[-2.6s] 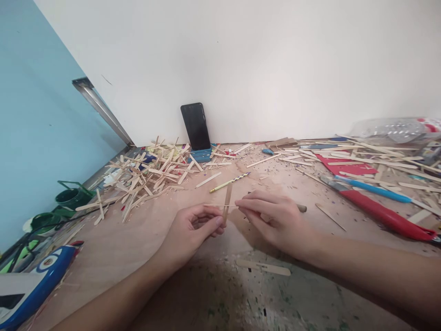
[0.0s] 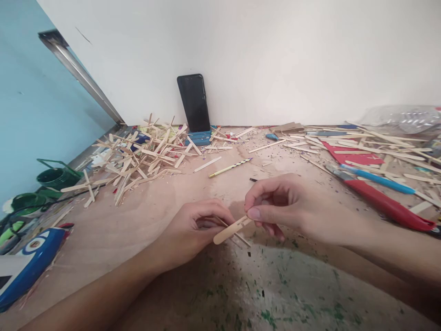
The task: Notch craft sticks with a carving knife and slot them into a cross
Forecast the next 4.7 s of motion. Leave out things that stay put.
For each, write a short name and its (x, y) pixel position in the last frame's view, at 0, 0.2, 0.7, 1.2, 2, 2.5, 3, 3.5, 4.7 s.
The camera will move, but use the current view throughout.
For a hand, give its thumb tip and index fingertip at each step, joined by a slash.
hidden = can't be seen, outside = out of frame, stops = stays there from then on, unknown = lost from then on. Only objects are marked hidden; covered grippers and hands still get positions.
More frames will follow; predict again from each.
two-stick wooden cross: (233, 232) (234, 234) (237, 241) (235, 240) (236, 217) (234, 218) (230, 212) (232, 211) (225, 207)
notched wooden craft stick: (236, 227) (233, 230) (232, 239) (228, 244) (229, 214) (241, 221) (237, 212) (235, 215) (228, 209)
left hand: (238, 232)/(240, 231) (236, 232)/(238, 233) (236, 237)/(237, 237) (237, 242)/(240, 240) (237, 233)/(233, 200) (237, 231)/(225, 198) (237, 222)/(225, 216) (227, 213)/(227, 214) (225, 209)/(227, 220)
right hand: (244, 218)/(250, 219) (246, 216)/(249, 226) (245, 226)/(246, 237) (246, 226)/(238, 240) (236, 207)/(238, 207) (232, 219)/(223, 211) (234, 215)/(234, 231) (242, 216)/(238, 211) (231, 227)/(218, 201)

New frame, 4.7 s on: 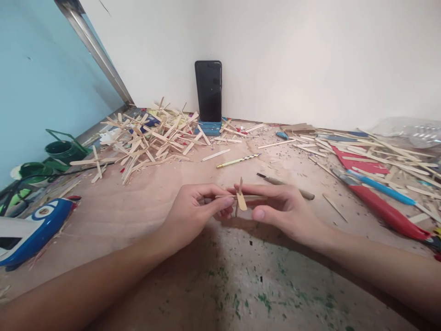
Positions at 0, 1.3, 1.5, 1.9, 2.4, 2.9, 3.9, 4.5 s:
notched wooden craft stick: (240, 198) (236, 199) (236, 201) (239, 203) (240, 209) (238, 210) (240, 205) (238, 209)
right hand: (243, 214)/(228, 190) (241, 195)/(230, 187) (244, 199)/(239, 204) (243, 205)/(235, 192) (237, 215)/(225, 190) (234, 216)/(224, 191) (234, 206)/(225, 195) (231, 213)/(219, 211)

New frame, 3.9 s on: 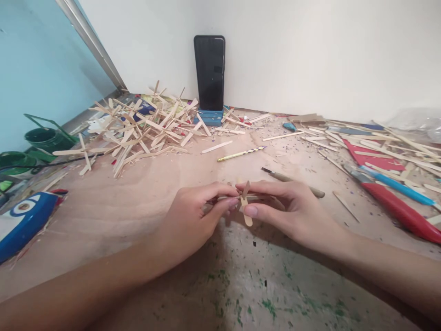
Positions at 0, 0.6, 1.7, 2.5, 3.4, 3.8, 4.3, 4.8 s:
two-stick wooden cross: (243, 198) (240, 201) (246, 188) (241, 191) (246, 191) (247, 203) (246, 212) (239, 196)
notched wooden craft stick: (245, 204) (243, 208) (253, 194) (244, 192) (250, 193) (249, 205) (250, 215) (243, 197)
left hand: (233, 197)/(242, 201) (230, 195)/(242, 199) (246, 200)/(240, 196) (251, 213)/(255, 229) (237, 196)/(237, 199) (234, 207)/(234, 219) (231, 213)/(235, 222) (229, 203)/(230, 214)
right hand: (239, 206)/(228, 192) (235, 214)/(222, 211) (253, 193)/(247, 207) (242, 192)/(250, 218) (255, 186)/(259, 204) (247, 187)/(254, 204) (241, 195)/(250, 213) (259, 175)/(266, 190)

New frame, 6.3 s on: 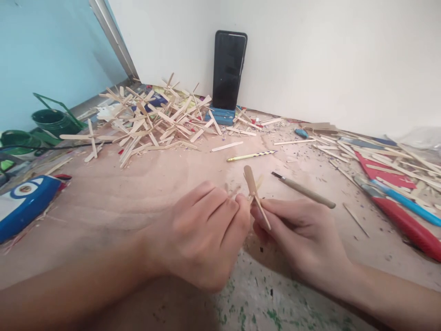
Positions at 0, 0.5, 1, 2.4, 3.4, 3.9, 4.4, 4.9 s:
two-stick wooden cross: (253, 197) (263, 192) (258, 198) (258, 191) (256, 192) (254, 192) (251, 196) (254, 198)
notched wooden craft stick: (256, 197) (262, 191) (257, 195) (258, 188) (256, 190) (254, 189) (250, 193) (253, 196)
left hand: (243, 225)/(251, 203) (248, 187)/(246, 185) (254, 205)/(262, 217) (253, 203)/(244, 218) (248, 196)/(239, 227) (248, 196)/(233, 227) (242, 213)/(230, 229) (243, 214)/(235, 225)
right hand: (250, 208)/(273, 246) (267, 203)/(284, 236) (261, 204)/(277, 236) (262, 197)/(271, 230) (256, 200)/(259, 231) (256, 194)/(265, 229) (251, 195)/(262, 230) (252, 202)/(266, 239)

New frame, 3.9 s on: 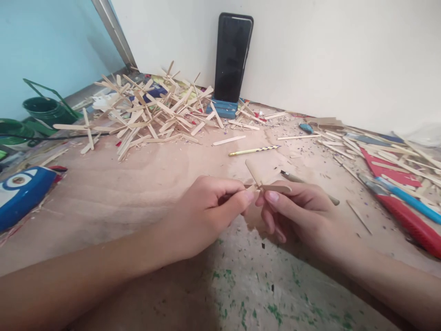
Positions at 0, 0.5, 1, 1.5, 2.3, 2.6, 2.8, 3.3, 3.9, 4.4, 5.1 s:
two-stick wooden cross: (259, 188) (255, 191) (258, 193) (258, 192) (266, 187) (264, 192) (265, 198) (269, 211) (272, 212) (272, 213) (270, 218)
notched wooden craft stick: (258, 184) (254, 188) (257, 191) (258, 190) (266, 187) (267, 196) (270, 202) (272, 216) (275, 218) (273, 221) (271, 226)
left hand: (252, 191)/(236, 223) (245, 209)/(232, 224) (246, 209)/(237, 220) (242, 209)/(242, 218) (253, 202)/(252, 213) (266, 204)/(256, 223) (272, 212)/(263, 227) (280, 220)/(257, 244) (277, 215)/(257, 235) (286, 219)/(248, 233) (282, 220)/(248, 233)
right hand: (261, 189)/(269, 226) (255, 191)/(266, 227) (257, 197)/(270, 236) (254, 198)/(280, 243) (268, 197)/(271, 225) (269, 198)/(261, 218) (274, 205)/(261, 224) (278, 219)/(266, 243) (281, 228)/(276, 252) (279, 229)/(296, 253) (291, 232)/(286, 255)

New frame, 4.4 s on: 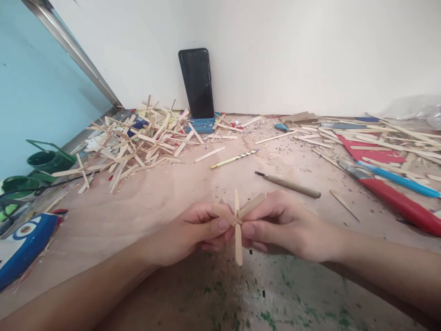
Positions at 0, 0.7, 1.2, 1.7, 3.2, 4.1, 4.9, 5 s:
two-stick wooden cross: (236, 220) (237, 224) (238, 226) (235, 213) (230, 206) (234, 209) stops
notched wooden craft stick: (238, 227) (238, 232) (240, 233) (238, 219) (234, 209) (238, 213) stops
left hand: (244, 223)/(223, 241) (246, 225)/(225, 242) (246, 225)/(238, 248) (237, 218)/(230, 246) (237, 207)/(230, 226) (236, 210)/(230, 229) (235, 212)/(235, 233) (233, 211)/(232, 234)
right hand: (233, 235)/(264, 254) (242, 236)/(255, 257) (243, 234)/(255, 257) (241, 218)/(253, 246) (231, 210)/(235, 230) (238, 217)/(241, 235) stops

